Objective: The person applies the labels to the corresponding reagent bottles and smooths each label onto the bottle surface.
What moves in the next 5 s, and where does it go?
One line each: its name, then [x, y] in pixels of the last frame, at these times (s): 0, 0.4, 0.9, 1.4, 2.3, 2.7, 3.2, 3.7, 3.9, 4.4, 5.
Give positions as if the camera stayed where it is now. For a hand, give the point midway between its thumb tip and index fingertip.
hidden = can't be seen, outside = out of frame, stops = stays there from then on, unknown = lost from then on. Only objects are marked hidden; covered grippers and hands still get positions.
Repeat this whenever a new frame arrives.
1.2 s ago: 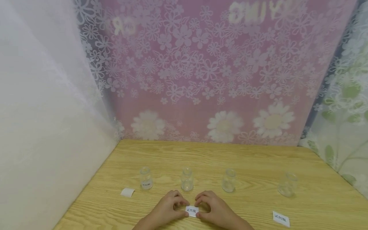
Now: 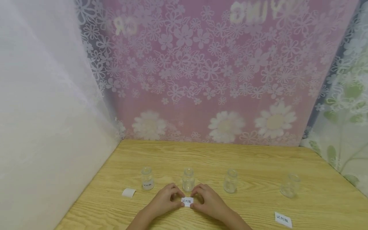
left hand: [189, 200] [189, 201] [189, 200] [190, 198] [188, 192] [189, 194] [189, 194] [191, 197] [192, 197] [189, 194] [184, 190]
right hand: [194, 201] [195, 202] [195, 201] [195, 199] [197, 191] [198, 191] [196, 194] [192, 198] [192, 198] [195, 195] [195, 194]

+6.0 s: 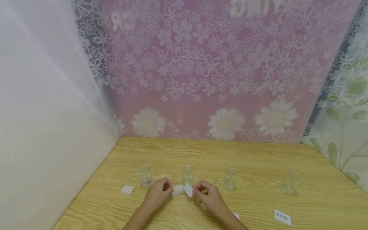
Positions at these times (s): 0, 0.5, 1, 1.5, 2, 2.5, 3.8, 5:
left hand: [175, 188] [175, 190] [176, 189] [176, 189] [178, 184] [192, 192] [191, 191] [188, 185]

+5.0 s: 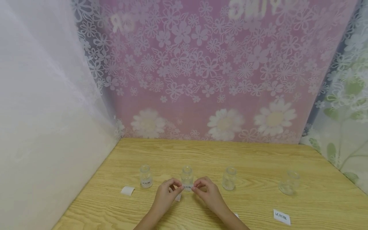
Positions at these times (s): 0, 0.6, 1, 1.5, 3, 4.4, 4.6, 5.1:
left hand: [187, 186] [187, 183] [187, 183] [187, 182] [187, 175] stops
right hand: [197, 187] [196, 186] [196, 185] [196, 183] [191, 177] [191, 178] [192, 178] [194, 179]

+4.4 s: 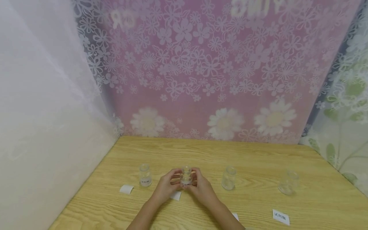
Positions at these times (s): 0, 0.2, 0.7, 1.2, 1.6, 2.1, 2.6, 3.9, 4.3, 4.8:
left hand: [187, 177] [186, 178] [186, 176] [185, 175] [185, 175] [199, 169] [226, 170] [228, 176] [228, 199] [230, 216]
right hand: [190, 177] [192, 178] [194, 178] [193, 177] [195, 176] [223, 164] [239, 170] [239, 176] [241, 195] [238, 216]

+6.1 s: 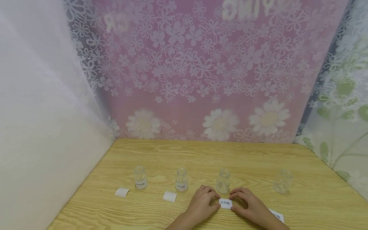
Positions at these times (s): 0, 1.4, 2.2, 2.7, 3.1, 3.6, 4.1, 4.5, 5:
left hand: [225, 202] [226, 198] [225, 195] [226, 196] [226, 196] [228, 199] [228, 199] [227, 196] [223, 194]
right hand: [233, 203] [234, 197] [234, 191] [233, 192] [232, 196] [229, 198] [230, 200] [231, 198] [232, 197]

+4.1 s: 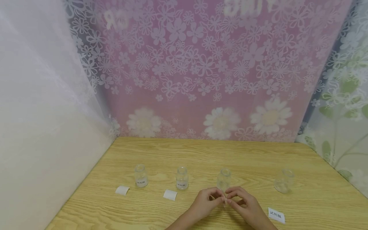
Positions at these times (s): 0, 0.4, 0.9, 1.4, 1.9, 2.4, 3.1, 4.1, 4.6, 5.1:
white printed label: [225, 200] [226, 198] [226, 196] [227, 196] [228, 195] [230, 193] [231, 192] [230, 192] [230, 193] [229, 195]
white label backing paper: hidden [223, 196] [222, 194] [220, 194] [219, 193] [212, 190] [214, 202] stops
left hand: [229, 198] [228, 195] [224, 193] [220, 191] [217, 190] [213, 193] [212, 196] [211, 193] [228, 193] [233, 197]
right hand: [230, 199] [232, 197] [233, 196] [234, 195] [236, 194] [240, 192] [241, 192] [241, 191] [239, 192] [235, 193]

